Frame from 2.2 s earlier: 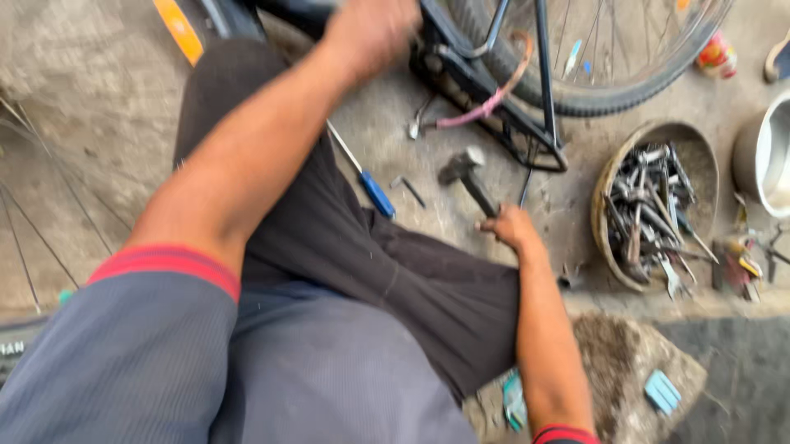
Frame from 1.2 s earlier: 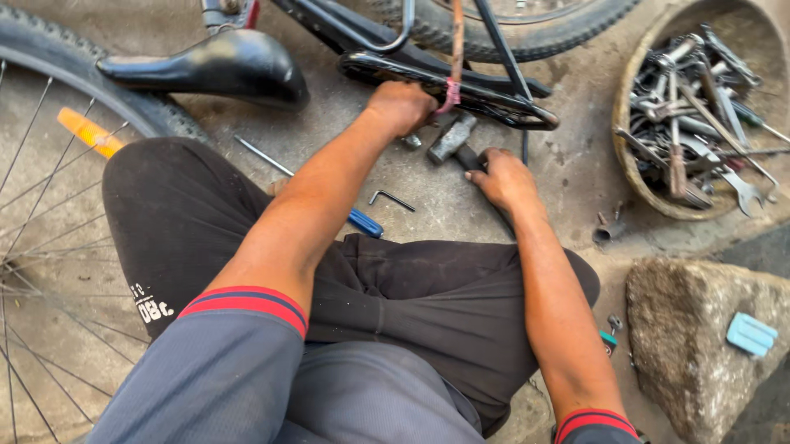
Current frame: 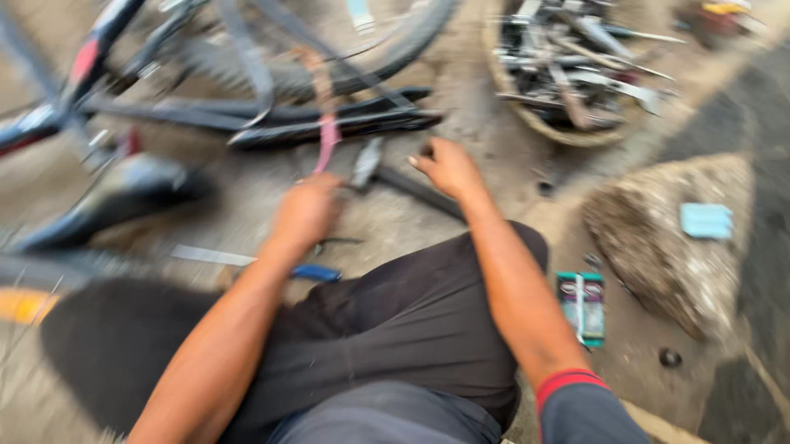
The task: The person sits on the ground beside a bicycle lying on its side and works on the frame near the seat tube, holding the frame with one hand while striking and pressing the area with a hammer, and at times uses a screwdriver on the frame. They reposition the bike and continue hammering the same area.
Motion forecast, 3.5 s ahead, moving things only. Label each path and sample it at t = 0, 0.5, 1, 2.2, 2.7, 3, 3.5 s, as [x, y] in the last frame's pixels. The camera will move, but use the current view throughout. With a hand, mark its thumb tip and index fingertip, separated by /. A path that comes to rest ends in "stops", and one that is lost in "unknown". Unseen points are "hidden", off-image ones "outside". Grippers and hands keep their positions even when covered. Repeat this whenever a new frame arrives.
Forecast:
long steel chisel punch: hidden hidden hidden hidden [542, 90] [368, 197] [354, 197]
left hand: [338, 205]/[339, 187] [269, 137]/[227, 95] [281, 134]/[248, 96] [291, 112]/[257, 78] [291, 111]/[253, 74] [300, 176]/[290, 177] [311, 181]/[300, 182]
right hand: [411, 160]/[425, 155] [548, 68]/[563, 68] [551, 73]/[559, 35] [584, 76]/[603, 70] [579, 113]/[585, 87] [392, 208]/[394, 194] [369, 213]/[377, 197]

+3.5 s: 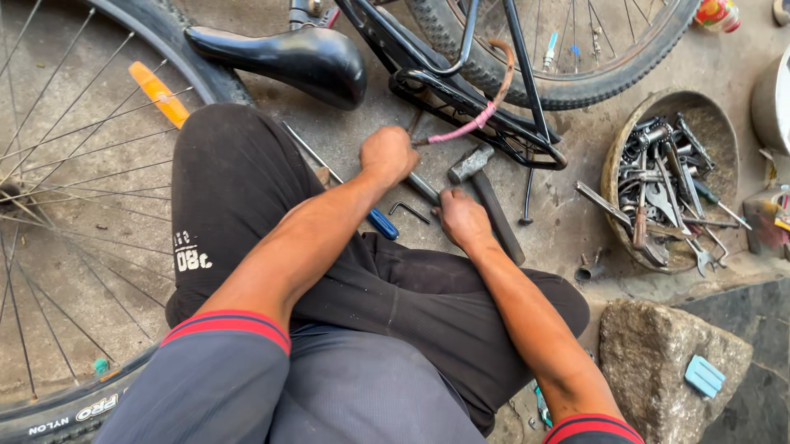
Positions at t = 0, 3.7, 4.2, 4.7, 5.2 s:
hammer with dark handle: [489, 201] [481, 147] [479, 162] [750, 176] [659, 93]
long steel chisel punch: [426, 190] [416, 171] stops
left hand: [411, 154]/[400, 149] [375, 26]/outside [370, 23]/[337, 8] unknown
right hand: [434, 211]/[447, 202] [481, 183]/[493, 170] [473, 181]/[491, 165] [643, 167]/[691, 158] [589, 154]/[608, 152]

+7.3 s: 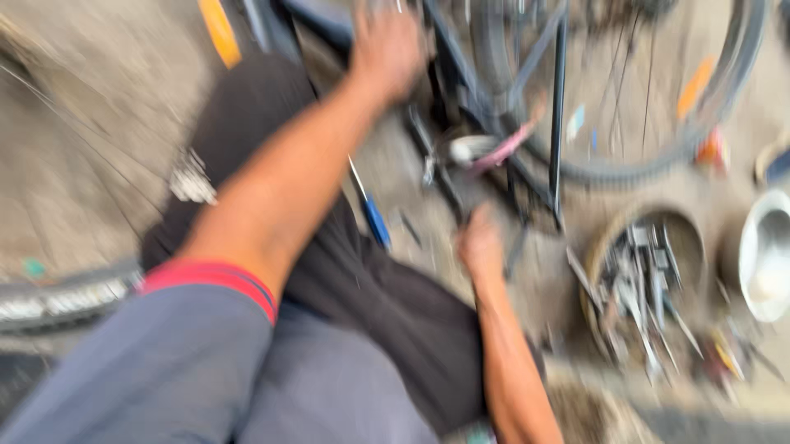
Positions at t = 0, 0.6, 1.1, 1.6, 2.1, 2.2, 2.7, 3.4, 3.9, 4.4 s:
hammer with dark handle: [475, 187] [640, 233] [486, 222] [508, 229] [592, 229] [561, 227] [473, 239] [486, 246] stops
long steel chisel punch: [437, 170] [437, 170] [436, 187] [438, 188] [443, 173] stops
pink rusty cable lock: [506, 148] [506, 148] [506, 148] [506, 148] [505, 137] [495, 124] [540, 112] [508, 110] [523, 113] [484, 95]
black and red bicycle: [457, 37] [457, 37] [457, 37] [457, 37] [457, 37] [457, 37] [457, 37] [457, 37] outside outside
left hand: [422, 55]/[412, 26] [412, 148]/[406, 145] [411, 143]/[406, 144] [408, 146]/[408, 144] [403, 149]/[409, 145] [395, 153]/[403, 148] [454, 138]/[448, 135] [458, 88]/[454, 63] [333, 30]/[348, 55] [341, 18]/[362, 30]
right hand: [463, 217]/[484, 202] [588, 258]/[594, 251] [479, 245]/[491, 242] [480, 225]/[500, 222] [553, 243]/[560, 244] [528, 238]/[536, 241] [486, 247]/[503, 244] [397, 159]/[410, 164] [400, 156]/[425, 150] [384, 178]/[408, 162]

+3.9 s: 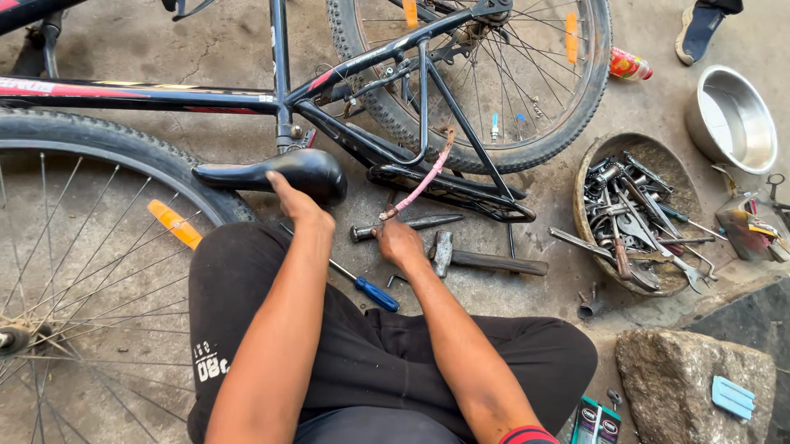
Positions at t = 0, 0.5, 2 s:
pink rusty cable lock: [427, 180] [386, 203] [524, 260]
black and red bicycle: [281, 68] [288, 64] [286, 27]
left hand: [263, 171]/[286, 176] [264, 162]/[286, 153] [205, 169]/[154, 142]
right hand: [370, 228]/[388, 209] [365, 256]/[378, 230] [546, 308]/[560, 296]

